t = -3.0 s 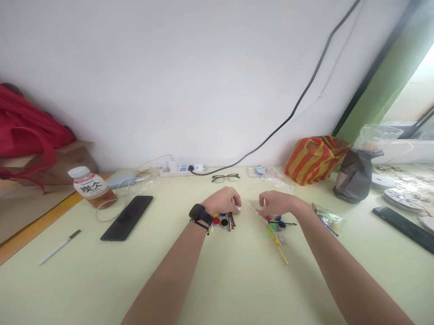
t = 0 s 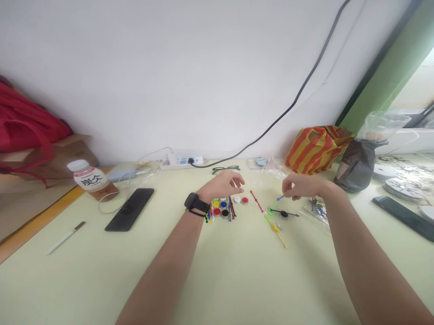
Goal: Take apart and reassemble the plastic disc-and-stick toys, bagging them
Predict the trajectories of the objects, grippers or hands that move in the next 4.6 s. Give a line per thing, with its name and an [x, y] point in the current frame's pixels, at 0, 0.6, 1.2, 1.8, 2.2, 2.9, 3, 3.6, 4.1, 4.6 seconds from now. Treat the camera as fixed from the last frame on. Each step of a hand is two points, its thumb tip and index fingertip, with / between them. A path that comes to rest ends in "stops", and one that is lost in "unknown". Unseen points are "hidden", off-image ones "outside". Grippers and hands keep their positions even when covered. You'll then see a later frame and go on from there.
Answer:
blue plastic disc: hidden [251, 171] [251, 173] [251, 178] [248, 200] hidden hidden hidden hidden [241, 208]
blue plastic stick: [281, 197] [253, 174] [254, 180] [253, 181] [257, 188] [265, 201] stops
green plastic disc: [269, 216] [269, 216] [269, 216] [269, 216] [269, 216] [269, 216] [269, 216] [281, 197] [269, 176] [255, 172]
green plastic stick: [271, 219] [271, 219] [271, 219] [271, 219] [271, 219] [271, 219] [271, 219] [280, 192] [267, 176] [254, 170]
left hand: [244, 192]/[244, 187] [252, 172]/[251, 172] [256, 178]/[257, 175] [256, 182]/[258, 182] [251, 208]/[253, 204] [246, 210]/[245, 197] [245, 210]/[242, 197] [242, 210]/[244, 198] [244, 208]/[243, 199] [257, 178]/[255, 173]
right hand: [287, 197]/[286, 195] [249, 167]/[250, 172] [253, 174]/[251, 173] [252, 180]/[253, 178] [258, 195]/[254, 189] [278, 210]/[277, 210] [279, 212]/[278, 212] [282, 199]/[287, 197] [266, 184]/[266, 181] [255, 176]/[252, 175]

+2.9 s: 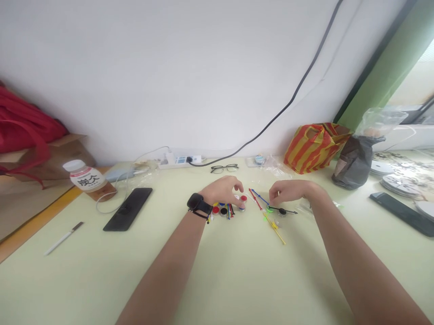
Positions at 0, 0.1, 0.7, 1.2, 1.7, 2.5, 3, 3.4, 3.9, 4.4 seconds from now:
green plastic disc: [268, 212] [268, 212] [278, 194] [266, 174] [251, 169] [253, 192] [251, 212] [247, 204] stops
green plastic stick: [270, 216] [270, 216] [277, 189] [265, 174] [252, 167] [257, 183] [261, 196] stops
yellow plastic disc: [274, 226] [274, 226] [274, 226] [274, 226] [274, 226] [274, 226] [274, 226] [274, 226] [275, 226] [261, 195]
yellow plastic stick: [277, 230] [277, 230] [277, 230] [277, 230] [277, 230] [277, 230] [277, 230] [277, 230] [280, 233] [264, 199]
left hand: [244, 208]/[243, 195] [243, 208]/[240, 195] [240, 208]/[242, 196] [242, 206]/[241, 197] [254, 176]/[253, 170] [254, 198]/[254, 195] [251, 215]/[255, 210] [250, 207]/[253, 197] [251, 206]/[252, 196] [252, 183]/[250, 185]
right hand: [275, 207]/[275, 207] [276, 210]/[276, 209] [280, 196]/[284, 194] [264, 182]/[263, 179] [252, 174]/[250, 172] [258, 188]/[254, 184] [271, 205]/[269, 203] [268, 224]/[274, 214] [273, 227]/[272, 221] [260, 193]/[265, 195]

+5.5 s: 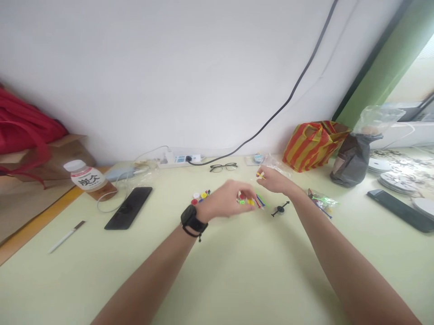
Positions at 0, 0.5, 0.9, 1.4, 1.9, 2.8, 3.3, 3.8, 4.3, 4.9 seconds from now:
yellow plastic disc: [251, 202] [240, 218] [239, 219] hidden hidden [235, 208] stops
yellow plastic stick: [260, 176] [264, 200] [264, 200] [264, 200] [264, 200] [264, 200] [264, 200] hidden hidden [257, 214]
black plastic disc: [280, 209] [280, 209] [280, 209] [280, 209] [280, 209] [260, 187] [240, 192] [245, 212] hidden hidden
black plastic stick: [281, 209] [281, 209] [281, 209] [281, 209] [281, 209] [260, 192] [242, 177] [249, 200] [251, 201] [249, 205]
left hand: [255, 208]/[255, 204] [242, 217]/[242, 210] [244, 218]/[236, 209] [241, 209]/[237, 204] [242, 207]/[239, 201] [243, 199]/[244, 190] [246, 195]/[243, 197] [248, 217]/[248, 217] [247, 209]/[251, 201] [247, 207]/[249, 206]
right hand: [259, 182]/[256, 178] [254, 192]/[253, 189] [246, 205]/[242, 200] [248, 201]/[243, 198] [265, 205]/[265, 201] [260, 193]/[262, 192] [247, 184]/[245, 184] [250, 196]/[248, 195] [249, 196]/[249, 191] [251, 201]/[249, 198]

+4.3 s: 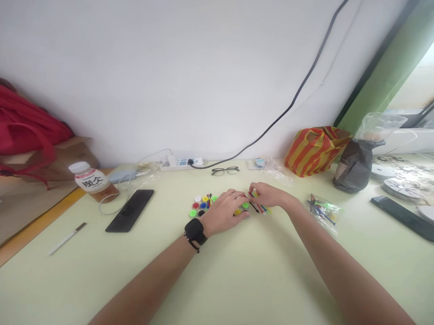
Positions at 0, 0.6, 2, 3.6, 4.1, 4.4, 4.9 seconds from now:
red plastic stick: [258, 207] hidden [247, 200] stops
clear plastic bag: [324, 211] [324, 211] [298, 211] [317, 181] [326, 175] [336, 165] [288, 168]
left hand: [249, 214]/[253, 205] [249, 212]/[252, 211] [270, 244]/[268, 233] stops
right hand: [251, 200]/[252, 196] [253, 205]/[251, 202] [292, 199]/[304, 200] [335, 167]/[336, 169] [355, 168]/[352, 166] [356, 157]/[358, 156] [308, 165]/[308, 164]

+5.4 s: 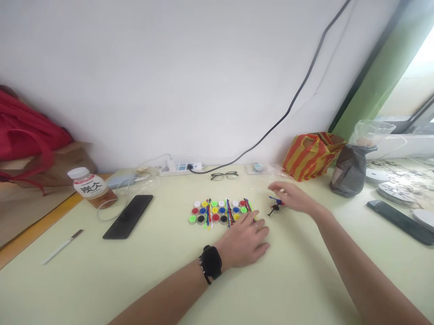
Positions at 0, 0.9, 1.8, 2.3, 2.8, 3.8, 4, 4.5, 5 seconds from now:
black plastic disc: [275, 208] hidden [289, 205] [278, 208] [264, 206] hidden hidden hidden hidden
black plastic stick: [273, 211] [286, 215] [286, 202] [280, 211] [266, 206] [253, 207] stops
blue plastic disc: [279, 201] [279, 201] [279, 201] [279, 201] [279, 201] [279, 201] [287, 199] [305, 194] [274, 207]
blue plastic stick: [273, 199] [273, 199] [273, 199] [273, 199] [273, 199] [273, 199] [281, 195] [298, 189] [269, 197]
left hand: [270, 247]/[267, 237] [270, 247]/[265, 229] [265, 244]/[262, 216] [276, 218]/[275, 205] [269, 211]/[266, 208] [258, 214]/[259, 218] [259, 215]/[257, 217] [257, 215]/[257, 214] [282, 216]/[280, 208]
right hand: [278, 190]/[271, 190] [289, 211]/[284, 210] [284, 203]/[282, 205] [271, 201]/[272, 207] [264, 200]/[265, 206] [266, 208]/[265, 202] [290, 202]/[289, 199] [298, 192]/[299, 195] [274, 195]/[273, 206]

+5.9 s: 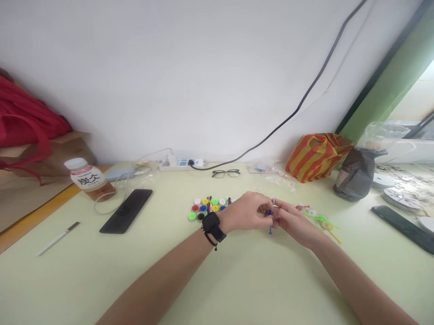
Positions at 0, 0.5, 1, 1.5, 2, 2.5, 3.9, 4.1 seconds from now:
black plastic stick: [262, 210] [262, 210] [269, 201] [274, 208] stops
blue plastic disc: [269, 213] [278, 240] [269, 221] [261, 205] stops
blue plastic stick: [271, 223] [279, 204] [276, 209] [282, 214] stops
red plastic disc: [300, 211] [300, 211] [300, 211] [300, 211] [302, 197] [268, 204] hidden hidden
red plastic stick: [304, 207] [304, 207] [304, 207] [304, 207] [295, 192] [271, 205] [272, 210] [272, 210]
left hand: [272, 221]/[274, 219] [280, 245]/[279, 247] [274, 229]/[271, 228] [269, 226]/[264, 213] [264, 207]/[266, 196] [273, 208]/[275, 210] [263, 218]/[257, 215] [263, 215]/[257, 215]
right hand: [271, 216]/[269, 215] [275, 207]/[275, 193] [273, 210]/[269, 214] [305, 201]/[297, 197] [296, 198]/[298, 199] [274, 203]/[271, 206] [310, 210]/[309, 209] [310, 214]/[311, 216]

